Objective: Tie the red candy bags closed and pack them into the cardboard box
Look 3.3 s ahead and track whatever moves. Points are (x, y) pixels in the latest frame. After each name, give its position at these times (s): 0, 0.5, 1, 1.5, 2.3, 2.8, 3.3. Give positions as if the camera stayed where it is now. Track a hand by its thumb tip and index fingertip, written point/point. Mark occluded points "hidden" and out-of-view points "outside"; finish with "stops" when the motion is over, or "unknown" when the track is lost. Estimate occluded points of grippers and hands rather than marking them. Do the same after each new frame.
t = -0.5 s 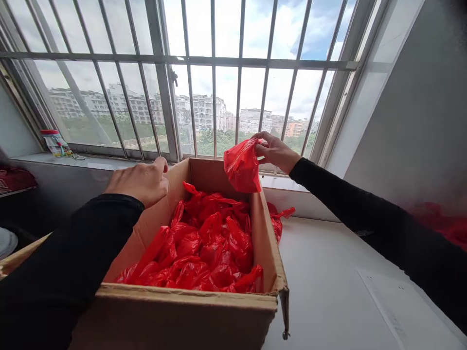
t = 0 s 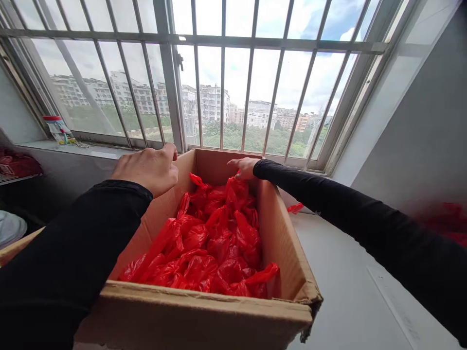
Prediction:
small knotted red candy bag: hidden hidden (276, 221) (297, 157) (250, 196) stops
small knotted red candy bag: hidden hidden hidden (284, 216) (284, 216) (286, 221) (288, 226)
right hand: (230, 172)/(230, 165) (280, 182)/(283, 179) (280, 215)/(282, 212) (304, 141)/(303, 145) (251, 155)/(252, 150) unknown

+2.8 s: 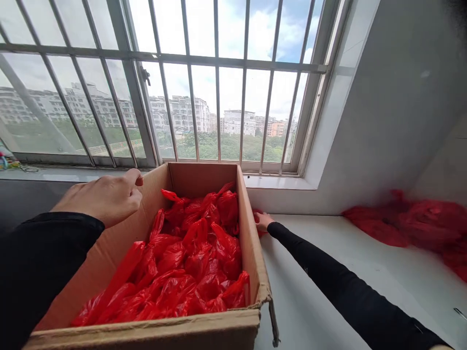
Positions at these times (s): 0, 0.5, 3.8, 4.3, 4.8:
red candy bag with long handles: hidden hidden (422, 200) (431, 194) (392, 269)

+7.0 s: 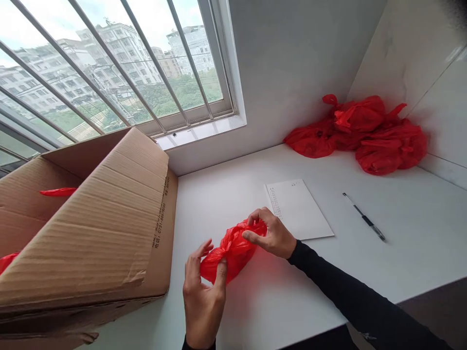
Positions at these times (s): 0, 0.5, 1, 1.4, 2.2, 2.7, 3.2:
red candy bag with long handles: (232, 254) (226, 252) (220, 272) (219, 285) (236, 282) (241, 286) (238, 280)
left hand: (220, 258)/(211, 245) (207, 258)/(196, 250) (196, 269)/(197, 270) (178, 288)/(178, 294) (232, 293)/(234, 301) (230, 297)/(245, 294) (223, 304)/(235, 280)
right hand: (246, 233)/(249, 228) (261, 218)/(262, 215) (241, 255)/(229, 242) (249, 282)/(261, 277) (258, 274)/(268, 282) (253, 265)/(260, 272) (253, 261)/(262, 266)

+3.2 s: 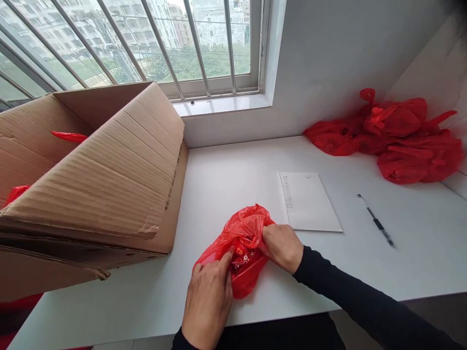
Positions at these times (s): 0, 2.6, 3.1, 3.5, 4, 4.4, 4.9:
red candy bag with long handles: (239, 253) (268, 255) (295, 276) (299, 260) (303, 266) (297, 267) (283, 272)
right hand: (257, 239)/(264, 245) (314, 189)/(308, 192) (348, 189)/(344, 190) (284, 243)/(272, 245) (276, 226)/(274, 215) (284, 215)/(279, 208) (281, 214)/(281, 219)

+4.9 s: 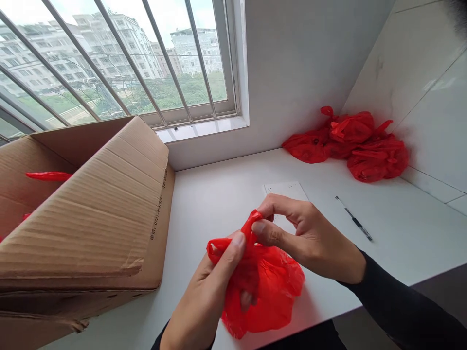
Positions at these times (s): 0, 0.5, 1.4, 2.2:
red candy bag with long handles: (261, 287) (251, 288) (260, 280) (262, 283)
left hand: (248, 233)/(251, 275) (240, 254)/(243, 244) unknown
right hand: (255, 232)/(257, 236) (250, 228)/(238, 237) (283, 232)/(282, 241) (269, 285)/(255, 257)

